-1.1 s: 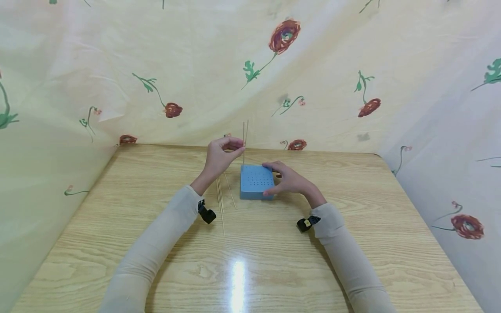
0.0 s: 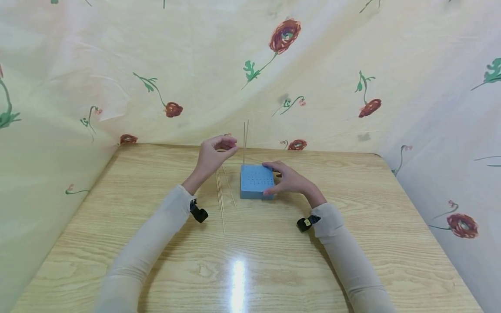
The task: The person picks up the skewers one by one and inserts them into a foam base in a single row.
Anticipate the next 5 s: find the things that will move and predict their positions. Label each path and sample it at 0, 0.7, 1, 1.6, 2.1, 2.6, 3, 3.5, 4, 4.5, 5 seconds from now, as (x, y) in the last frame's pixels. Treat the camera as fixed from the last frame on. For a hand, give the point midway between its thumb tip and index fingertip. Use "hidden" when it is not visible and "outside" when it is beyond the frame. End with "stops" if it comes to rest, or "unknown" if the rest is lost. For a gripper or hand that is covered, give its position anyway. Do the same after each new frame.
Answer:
thin wooden skewer: (218, 188) (218, 188) (218, 188) (218, 188) (218, 188) (217, 188) (217, 188) (210, 188) (190, 188) (182, 189) (187, 183)
left hand: (245, 145) (232, 157) (227, 164) (224, 175) (227, 176) (224, 176) (225, 175) (220, 174) (207, 173) (204, 176) (205, 179)

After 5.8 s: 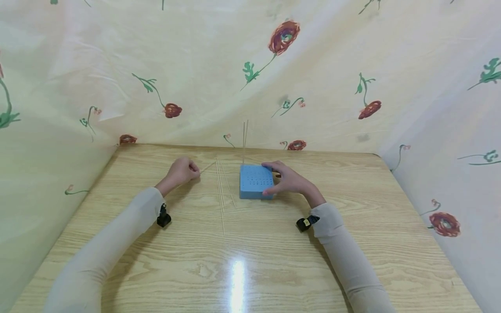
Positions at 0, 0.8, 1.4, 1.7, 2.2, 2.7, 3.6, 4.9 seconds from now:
thin wooden skewer: (195, 175) (195, 174) (200, 165) (200, 161) (205, 148) (220, 136) (235, 142) (236, 147)
left hand: (207, 173) (207, 171) (210, 164) (209, 161) (213, 151) (231, 142) (246, 147) (247, 150)

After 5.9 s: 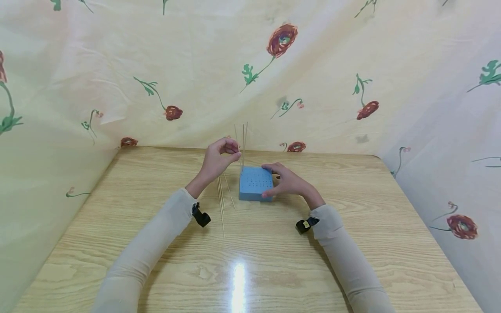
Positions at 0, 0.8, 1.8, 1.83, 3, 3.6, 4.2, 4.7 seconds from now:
left hand: (248, 151) (251, 152) (251, 152) (251, 152) (252, 152) (251, 151) (244, 148) (234, 152)

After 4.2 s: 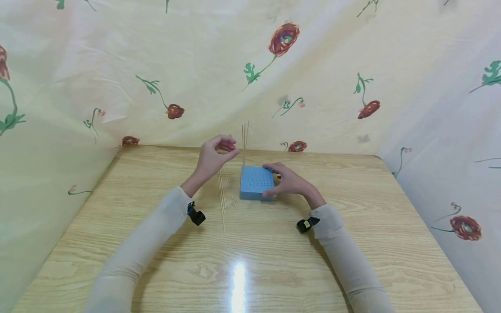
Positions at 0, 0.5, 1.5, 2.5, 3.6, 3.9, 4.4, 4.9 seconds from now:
left hand: (245, 147) (235, 150) (228, 168) (229, 180) (230, 181) (227, 181) (227, 184) (227, 190)

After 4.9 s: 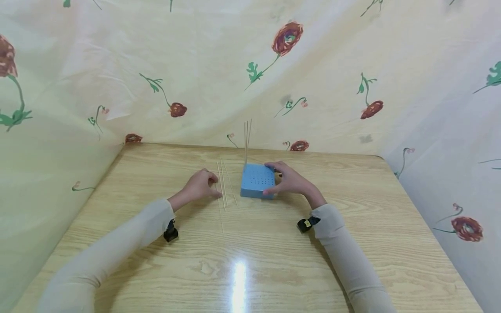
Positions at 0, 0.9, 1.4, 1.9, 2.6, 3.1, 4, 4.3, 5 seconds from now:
thin wooden skewer: (220, 210) (211, 198) (210, 199) (200, 197) (188, 196) (184, 189) (197, 182) (199, 180) (205, 164)
left hand: (228, 188) (225, 180) (223, 183) (217, 181) (213, 183) (210, 184) (209, 183) (210, 181) (218, 161)

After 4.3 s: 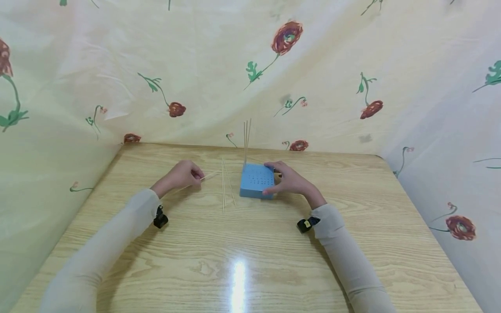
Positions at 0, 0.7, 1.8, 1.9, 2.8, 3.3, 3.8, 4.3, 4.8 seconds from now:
thin wooden skewer: (198, 180) (205, 164) (231, 148) (231, 147) (237, 148) (239, 150) stops
left hand: (210, 181) (217, 161) (240, 146) (240, 146) (245, 145) (248, 146) stops

